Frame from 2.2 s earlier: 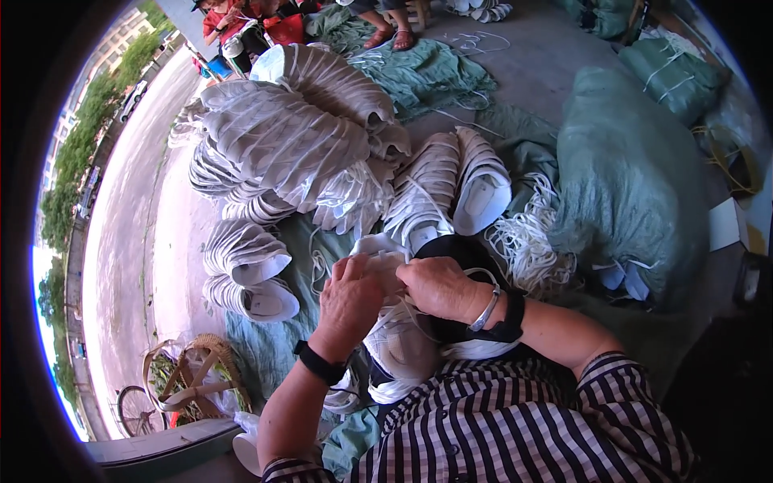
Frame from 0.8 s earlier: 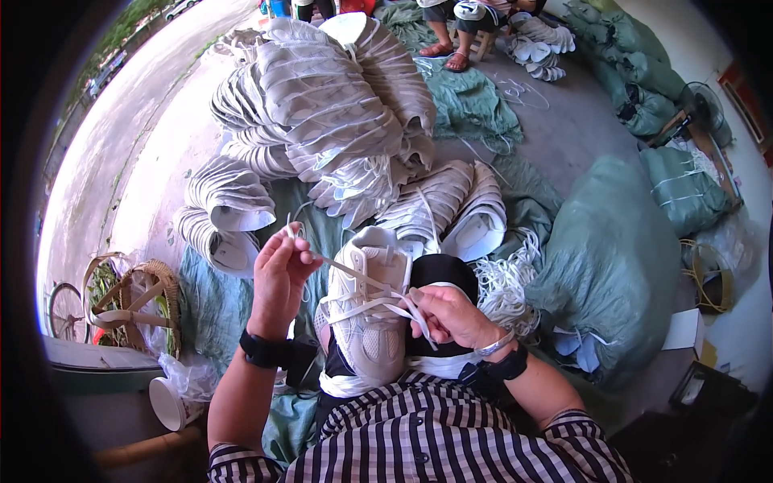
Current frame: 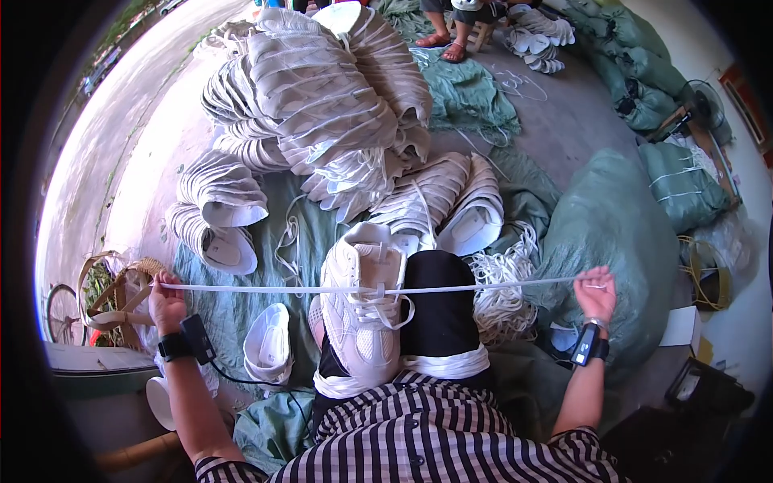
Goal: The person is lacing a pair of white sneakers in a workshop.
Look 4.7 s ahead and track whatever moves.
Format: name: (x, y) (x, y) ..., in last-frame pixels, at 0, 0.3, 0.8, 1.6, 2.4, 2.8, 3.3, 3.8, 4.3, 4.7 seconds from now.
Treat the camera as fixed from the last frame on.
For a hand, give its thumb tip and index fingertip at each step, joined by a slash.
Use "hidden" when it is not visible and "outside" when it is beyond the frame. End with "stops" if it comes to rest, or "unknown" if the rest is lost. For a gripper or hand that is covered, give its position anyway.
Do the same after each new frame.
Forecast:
left hand: (156, 272)/(160, 270) (319, 293)/(327, 280) (350, 298)/(352, 290) (332, 288)/(327, 287) (255, 239)/(255, 237) (252, 262)/(252, 265) (322, 268)/(333, 252) (350, 295)/(355, 286) (305, 278)/(305, 271) (326, 283)/(330, 267)
right hand: (606, 271)/(603, 265) (545, 254)/(537, 247) (403, 286)/(404, 278) (400, 340)/(398, 321) (406, 281)/(401, 278) (427, 311)/(432, 310) (489, 273)/(490, 247) (403, 292)/(409, 292) (414, 288)/(415, 286) (404, 289)/(403, 286)

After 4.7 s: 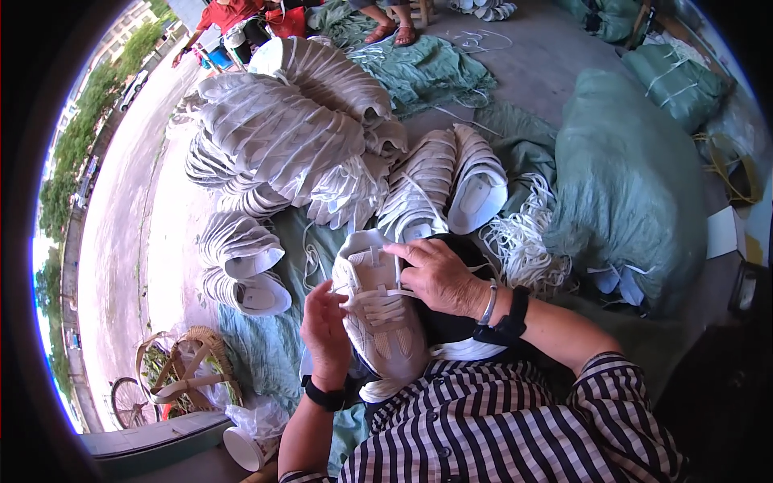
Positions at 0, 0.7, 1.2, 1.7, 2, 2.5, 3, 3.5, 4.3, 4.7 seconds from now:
white sneaker upper: (380, 309) (385, 308) (380, 310) (387, 313) (386, 317) (397, 319) (392, 315) (390, 311) (396, 316) (391, 309)
white shoelace: (382, 299) (387, 298) (383, 301) (392, 305) (398, 294) (417, 291) (401, 282) (381, 296) (391, 301) (402, 274)
left hand: (337, 299)/(336, 284) (354, 298)/(353, 303) (353, 288)/(355, 267) (359, 295)/(362, 286) (375, 283)/(383, 267) (411, 296)/(402, 289) (390, 277)/(389, 268) (351, 300)/(352, 284) (382, 298)/(370, 295) (364, 305)/(354, 301)
right hand: (412, 282)/(410, 280) (421, 280)/(415, 279) (415, 275)/(406, 271) (406, 282)/(410, 274) (392, 255)/(392, 249) (411, 265)/(420, 263) (695, 83)/(683, 70) (380, 276)/(375, 274) (410, 293)/(416, 306) (588, 115)/(592, 115)

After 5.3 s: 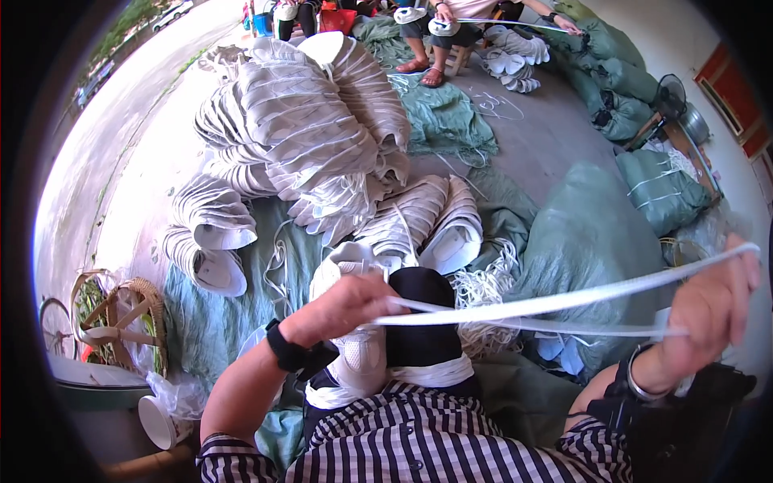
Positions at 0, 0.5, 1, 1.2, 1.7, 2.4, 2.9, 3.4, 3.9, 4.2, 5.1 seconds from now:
white shoelace: (393, 316) (361, 305) (352, 305) (354, 306) (357, 308) (357, 309) (358, 307) (356, 315) (349, 305) (354, 290) (361, 293)
left hand: (390, 298)/(396, 296) (189, 257)/(194, 259) (164, 275)/(170, 278) (256, 271)/(260, 274) (318, 301)/(320, 309) (325, 298)/(325, 306) (334, 299)/(340, 278) (354, 296)/(364, 287) (349, 274)/(355, 270) (339, 264)/(349, 259) (254, 253)/(272, 257)
right hand: (751, 256)/(748, 283) (621, 254)/(615, 260) (414, 280)/(409, 265) (392, 293)/(387, 291) (387, 295)/(392, 297) (392, 300)/(390, 298) (389, 296)/(381, 287) (378, 291)/(375, 283) (352, 294)/(341, 285) (400, 250)/(386, 259) (454, 269)/(448, 269)

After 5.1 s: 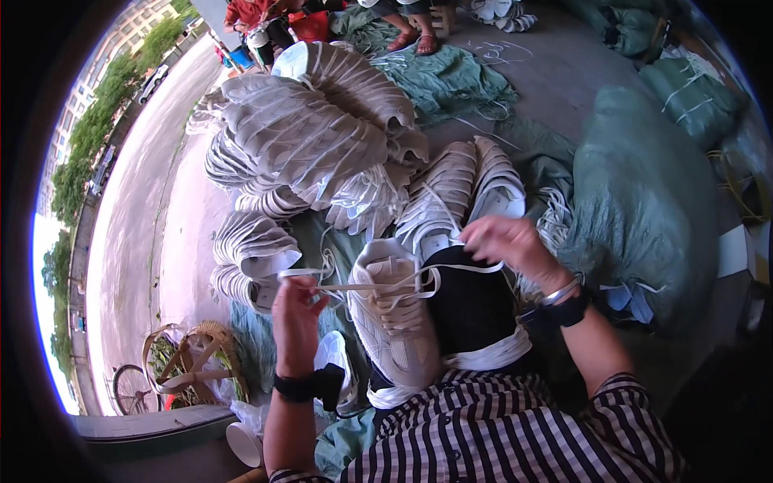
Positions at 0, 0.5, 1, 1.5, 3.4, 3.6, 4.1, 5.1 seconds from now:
left hand: (285, 280)/(303, 278) (361, 296)/(351, 292) (364, 302)/(355, 300) (267, 272)/(285, 263) (248, 282)/(238, 263) (338, 279)/(345, 273) (354, 288)/(362, 295) (366, 287)/(361, 294)
right hand: (485, 244)/(479, 245) (439, 334)/(435, 330) (458, 255)/(454, 248) (434, 276)/(436, 273) (421, 275)/(417, 269) (414, 278)/(415, 276) (438, 176)/(441, 173) (382, 288)/(370, 280)

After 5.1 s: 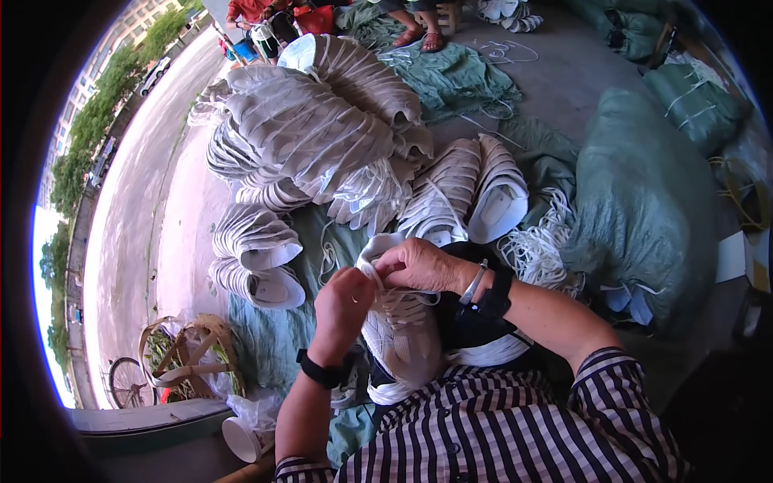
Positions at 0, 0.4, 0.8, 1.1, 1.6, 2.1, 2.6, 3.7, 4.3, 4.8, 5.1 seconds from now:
white sneaker upper: (400, 314) (397, 311) (398, 309) (399, 309) (396, 310) (369, 328) (359, 347) (290, 374) (321, 355) (327, 359) (330, 353)
white shoelace: (401, 299) (397, 289) (399, 291) (399, 292) (397, 296) (364, 316) (367, 331) hidden hidden hidden hidden
left hand: (368, 282)/(363, 290) (360, 279)/(366, 297) (360, 293)/(363, 302) (364, 299)/(360, 299) (355, 292)/(358, 297) (321, 271)/(331, 269) (282, 310)/(294, 288) (294, 388)/(300, 363) (355, 388)/(346, 379) (361, 386)/(351, 377) (350, 390)/(335, 373)
right hand: (383, 284)/(372, 275) (410, 246)/(413, 243) (446, 265)/(438, 252) (447, 279)/(439, 260) (432, 291)/(442, 289) (403, 311)/(399, 299) (392, 287)/(383, 287) (345, 371)/(265, 337) (472, 272)/(462, 243) (492, 271)/(491, 248) (526, 274)/(528, 273)

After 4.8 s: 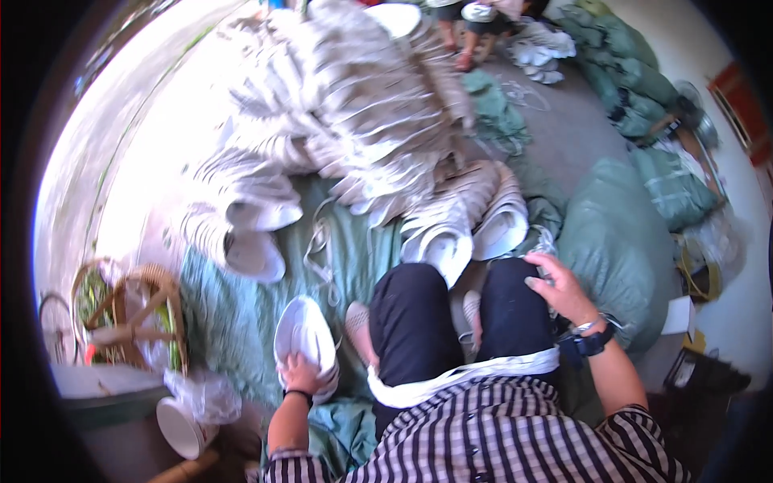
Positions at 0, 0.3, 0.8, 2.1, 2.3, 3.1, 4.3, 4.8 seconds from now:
white sneaker upper: (307, 344) (320, 338) (329, 305) (329, 305) (329, 305) (329, 305) hidden hidden
nested stack of white sneaker uppers: (506, 203) (506, 203) (510, 209) (503, 211) (501, 214) (514, 255) (545, 249) (545, 249)
pair of unlaced white sneaker uppers: hidden (514, 230) (496, 236) (486, 248) (481, 251) (494, 293) (608, 205) (393, 316)
left hand: (329, 380)/(317, 368) (320, 383)/(306, 361) (307, 410)/(294, 380) (252, 387)/(236, 364) (246, 387)/(230, 367) (267, 401)/(253, 388) (297, 360)/(280, 339) (367, 347)/(392, 324)
right hand: (533, 281)/(532, 261) (530, 293)/(528, 293) (518, 238)/(528, 227) (481, 214)/(479, 209) (473, 214)/(475, 206) (486, 268)/(486, 264) (633, 239)/(632, 231) (473, 276)/(475, 233)

